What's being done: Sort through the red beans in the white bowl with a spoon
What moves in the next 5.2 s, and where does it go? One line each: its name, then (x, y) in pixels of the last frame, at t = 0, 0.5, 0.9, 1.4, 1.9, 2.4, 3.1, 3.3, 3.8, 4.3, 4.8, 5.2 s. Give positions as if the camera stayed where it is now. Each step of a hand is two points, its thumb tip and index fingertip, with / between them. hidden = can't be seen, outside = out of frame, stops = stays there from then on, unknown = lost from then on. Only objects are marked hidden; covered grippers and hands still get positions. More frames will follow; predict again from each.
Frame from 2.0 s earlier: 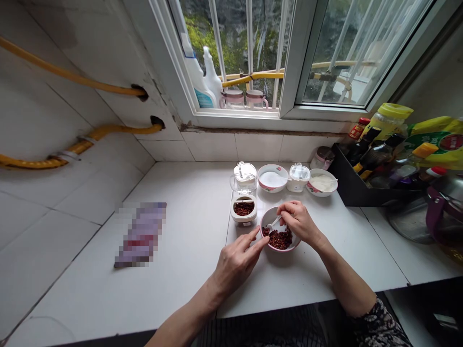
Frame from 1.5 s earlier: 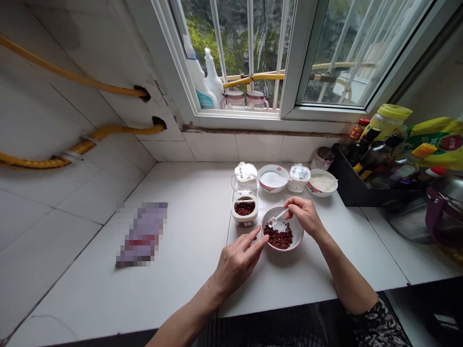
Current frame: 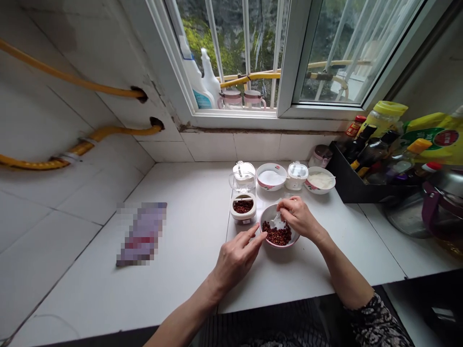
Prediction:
small white plastic spoon: (276, 217) (277, 215) (276, 218) (278, 213) (265, 197) (285, 211) (278, 214) (278, 215) (276, 218) (277, 215) (261, 196) (275, 205)
right hand: (281, 208)/(276, 215) (286, 204)/(282, 209) (283, 208)/(280, 214) (286, 203)/(283, 206) (276, 193)/(272, 194) (294, 201)/(289, 207) (287, 203)/(282, 209) (286, 204)/(280, 209) (282, 207)/(277, 213) (285, 204)/(282, 206) (272, 195)/(268, 196) (285, 200)/(280, 203)

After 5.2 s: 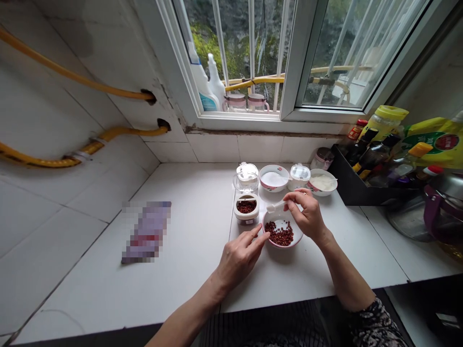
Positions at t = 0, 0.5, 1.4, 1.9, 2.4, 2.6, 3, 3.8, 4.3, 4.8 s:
small white plastic spoon: (278, 205) (278, 216) (279, 213) (258, 201) (283, 212) (276, 218) (278, 218) (280, 217) (280, 218) (279, 213)
right hand: (288, 200)/(283, 204) (285, 207)/(279, 211) (287, 204)/(285, 206) (270, 201)/(264, 203) (290, 204)/(285, 208) (282, 209)/(277, 214) (286, 206)/(280, 211) (288, 208)/(284, 212) (287, 209)/(283, 214) (287, 203)/(284, 205)

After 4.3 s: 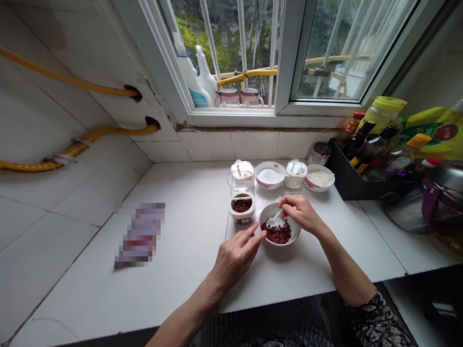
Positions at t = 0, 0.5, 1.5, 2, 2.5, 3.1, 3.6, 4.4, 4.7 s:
small white plastic spoon: (276, 216) (275, 210) (279, 214) (275, 213) (275, 207) (270, 201) (272, 215) stops
right hand: (283, 206)/(279, 212) (283, 200)/(281, 202) (285, 205)/(280, 211) (284, 203)/(280, 207) (282, 198)/(280, 200) (282, 197)/(274, 200) (279, 207)/(273, 213) stops

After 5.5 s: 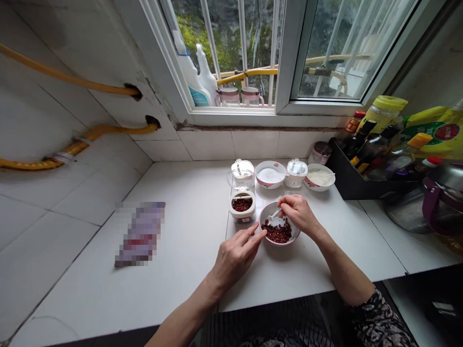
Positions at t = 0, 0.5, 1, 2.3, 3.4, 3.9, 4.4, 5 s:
small white plastic spoon: (276, 214) (275, 214) (272, 217) (276, 212) (283, 205) (275, 216) (273, 220) (277, 212)
right hand: (283, 205)/(278, 210) (282, 205)/(276, 210) (280, 208)/(276, 211) (284, 204)/(279, 207) (290, 198)/(286, 202) (280, 205)/(279, 214) (277, 207)/(276, 215) (284, 201)/(282, 204)

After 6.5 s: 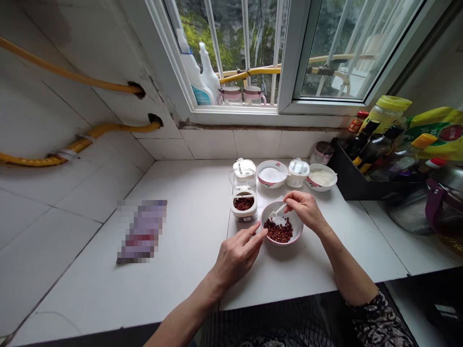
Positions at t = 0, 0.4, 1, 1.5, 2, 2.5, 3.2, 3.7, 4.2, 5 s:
small white plastic spoon: (279, 210) (269, 197) (283, 204) (276, 213) (276, 210) (255, 202) (275, 214) (276, 211) (276, 210) (257, 197)
right hand: (286, 200)/(283, 204) (280, 191)/(278, 193) (293, 194)/(288, 198) (284, 203)/(279, 208) (286, 198)/(283, 201) (267, 201)/(259, 204) (281, 205)/(276, 209) (285, 200)/(282, 205) (285, 201)/(281, 204) (270, 197)/(264, 198)

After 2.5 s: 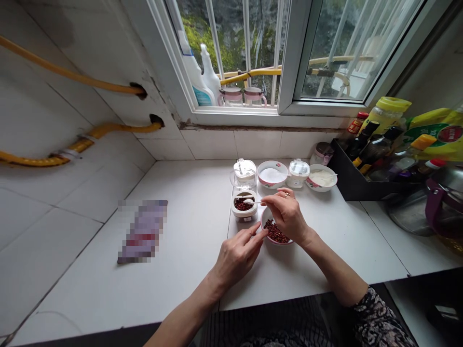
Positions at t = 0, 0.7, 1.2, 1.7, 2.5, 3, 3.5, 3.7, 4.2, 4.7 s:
small white plastic spoon: (255, 202) (275, 214) (277, 211) (277, 210) (258, 198) (282, 209) (274, 214) (278, 210) (277, 212) (275, 216)
right hand: (267, 201)/(260, 205) (282, 205)/(277, 210) (286, 201)/(282, 205) (285, 201)/(282, 205) (270, 197)/(265, 198) (290, 200)/(285, 206) (283, 205)/(279, 209) (287, 201)/(282, 205) (286, 202)/(281, 207) (281, 206)/(276, 213)

